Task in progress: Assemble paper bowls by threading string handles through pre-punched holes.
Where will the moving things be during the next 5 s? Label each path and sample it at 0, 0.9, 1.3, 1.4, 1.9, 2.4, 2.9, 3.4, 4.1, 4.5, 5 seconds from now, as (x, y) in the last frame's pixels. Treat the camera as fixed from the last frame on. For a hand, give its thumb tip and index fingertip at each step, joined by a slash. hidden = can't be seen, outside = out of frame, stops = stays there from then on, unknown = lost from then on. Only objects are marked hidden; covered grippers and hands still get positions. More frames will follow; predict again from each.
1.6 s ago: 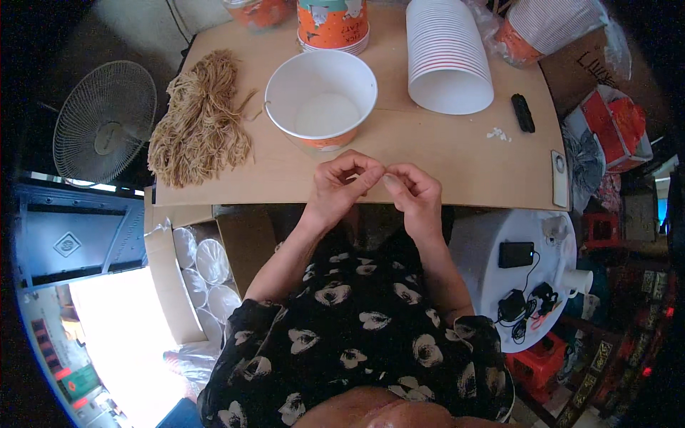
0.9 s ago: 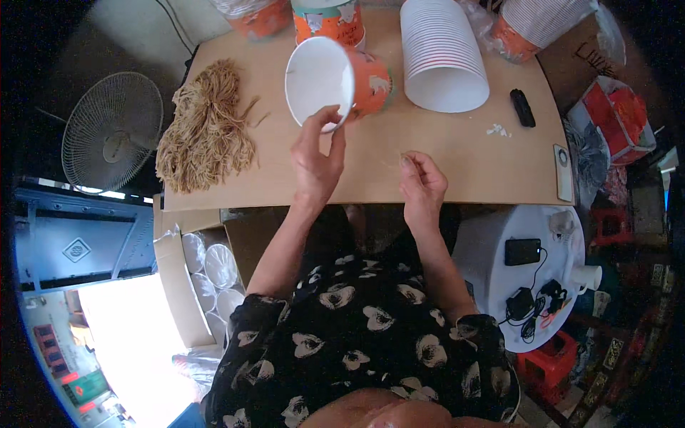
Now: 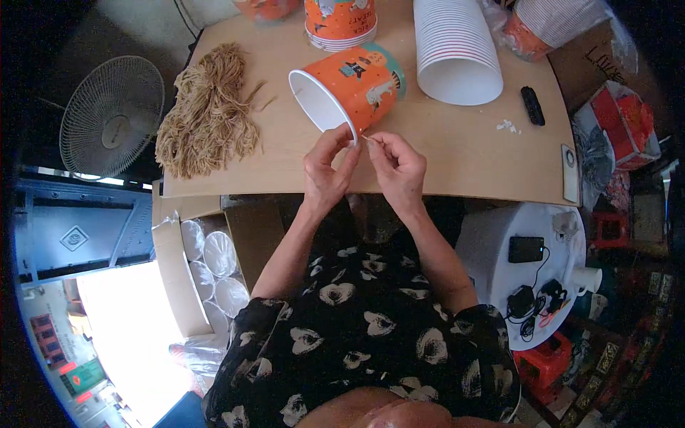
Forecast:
orange printed paper bowl: (348, 91) (356, 98) (355, 95) (356, 95) (356, 90) (354, 91) (358, 91) (352, 88) (337, 142) (323, 150) (325, 125)
tan twine string: (368, 139) (362, 155) (368, 150) (372, 145) (374, 143) (371, 141) (379, 141) (378, 132) (351, 115) (325, 101) (309, 85)
left hand: (357, 146)/(354, 127) (350, 166)/(355, 156) (354, 160)/(351, 146) (361, 154)/(356, 136) (364, 146)/(361, 127) (365, 148)/(363, 129) (366, 147)/(372, 137) (368, 139)/(370, 137) (327, 111)/(332, 101) (328, 113)/(328, 102) (302, 81)/(304, 78)
right hand: (371, 144)/(373, 140) (367, 163)/(368, 156) (373, 156)/(372, 152) (377, 152)/(378, 150) (379, 148)/(379, 148) (375, 144)/(375, 147) (383, 143)/(383, 144) (383, 137)/(392, 137) (368, 110)/(365, 108) (326, 91)/(319, 91) (357, 193)/(343, 163)

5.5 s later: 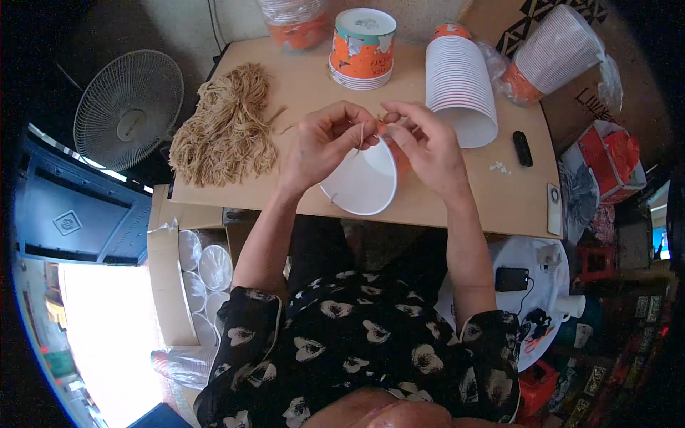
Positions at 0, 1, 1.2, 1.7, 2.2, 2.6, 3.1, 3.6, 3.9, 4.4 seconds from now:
orange printed paper bowl: (364, 168) (363, 141) (371, 137) (374, 142) (371, 150) (360, 153) stops
tan twine string: (364, 134) (405, 141) (409, 130) (408, 126) (414, 149) (408, 145) (410, 153) (415, 156) (416, 166) (408, 184)
left hand: (369, 126)/(371, 124) (420, 115)/(415, 115) (418, 120)/(415, 125) (416, 117)/(414, 123) (381, 94)/(390, 98) (406, 151)/(399, 138) (410, 164)/(407, 162) (413, 172)/(413, 177) (409, 176)/(406, 184) (399, 182)/(401, 186)
right hand: (394, 128)/(389, 109) (423, 124)/(418, 119) (421, 130)/(416, 125) (415, 132)/(414, 129) (424, 141)/(418, 143) (419, 145)/(412, 145) (420, 156)/(415, 151) (426, 156)/(424, 150) (431, 162)/(429, 155) (424, 188)/(422, 181)

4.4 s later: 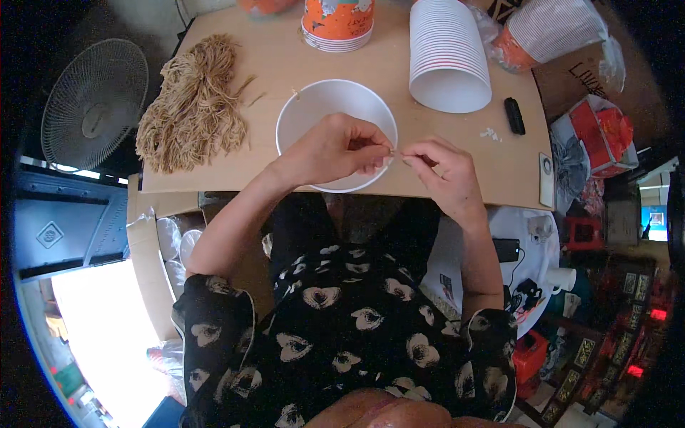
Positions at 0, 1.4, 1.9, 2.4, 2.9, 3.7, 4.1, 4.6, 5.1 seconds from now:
tan twine string: (395, 154) (362, 140) (364, 135) (375, 146) (372, 143) (378, 144) (373, 144) stops
left hand: (385, 153)/(387, 156) (367, 163)/(372, 159) (367, 156)/(367, 145) (362, 151)/(369, 142) stops
right hand: (413, 159)/(411, 150) (390, 146)/(386, 150) (380, 144)/(378, 150) (384, 137)/(381, 147) (378, 135)/(377, 142) (386, 154)/(386, 144) (383, 151)/(383, 144) stops

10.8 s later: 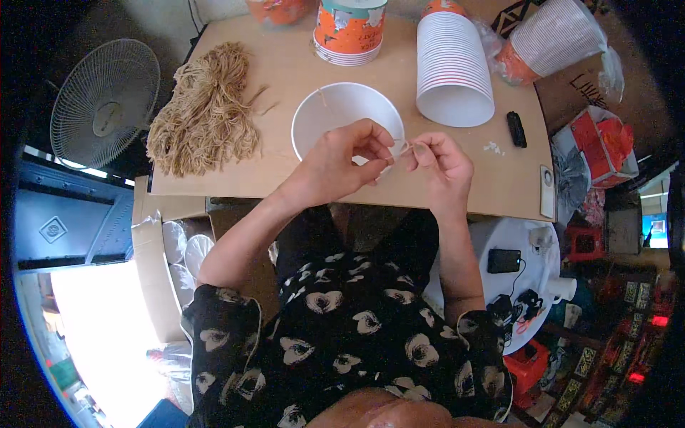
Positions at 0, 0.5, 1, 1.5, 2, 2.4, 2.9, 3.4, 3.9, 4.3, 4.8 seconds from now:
orange printed paper bowl: (348, 128) (348, 128) (331, 129) (360, 132) (378, 125) (378, 125) (378, 125) (389, 134) (388, 135) (390, 136) (392, 139)
tan twine string: (400, 151) (394, 165) (352, 173) (362, 149) (365, 163) (371, 155) (371, 169) (384, 132) (392, 136) stops
left hand: (389, 167)/(390, 149) (384, 177)/(385, 172) (340, 183)/(338, 186) (320, 143)/(322, 146) (343, 137)/(342, 143) (357, 146)/(354, 147) (355, 156)/(355, 144) (385, 151)/(380, 152) (377, 139)/(386, 138) (378, 142)/(387, 141) (379, 150)/(387, 142)
right hand: (416, 146)/(412, 142) (410, 158)/(409, 138) (368, 168)/(361, 160) (408, 162)/(410, 156) (422, 133)/(424, 109) (377, 145)/(370, 133) (391, 141)/(386, 148) (397, 132)/(389, 131) (407, 132)/(403, 129) stops

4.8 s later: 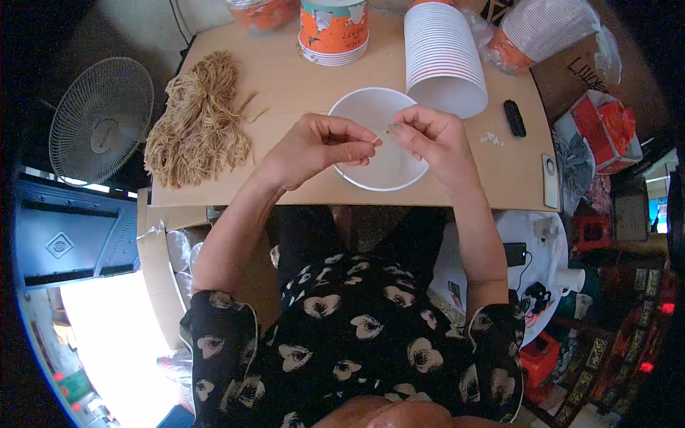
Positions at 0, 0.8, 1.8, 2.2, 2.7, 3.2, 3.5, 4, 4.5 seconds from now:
tan twine string: (381, 138) (377, 128) (373, 137) (372, 135) (369, 143) (370, 143) (368, 140) (366, 141) (371, 149)
left hand: (366, 150)/(375, 141) (360, 136)/(360, 140) (358, 141)/(361, 145) (353, 139)/(356, 141) (351, 133)/(354, 137) (356, 153)/(357, 151) (358, 145)/(359, 142) (357, 149)/(358, 142) (358, 154)/(364, 148)
right hand: (395, 130)/(392, 129) (396, 129)/(390, 123) (384, 143)/(385, 137) (388, 146)/(386, 143) (382, 150)/(384, 145) stops

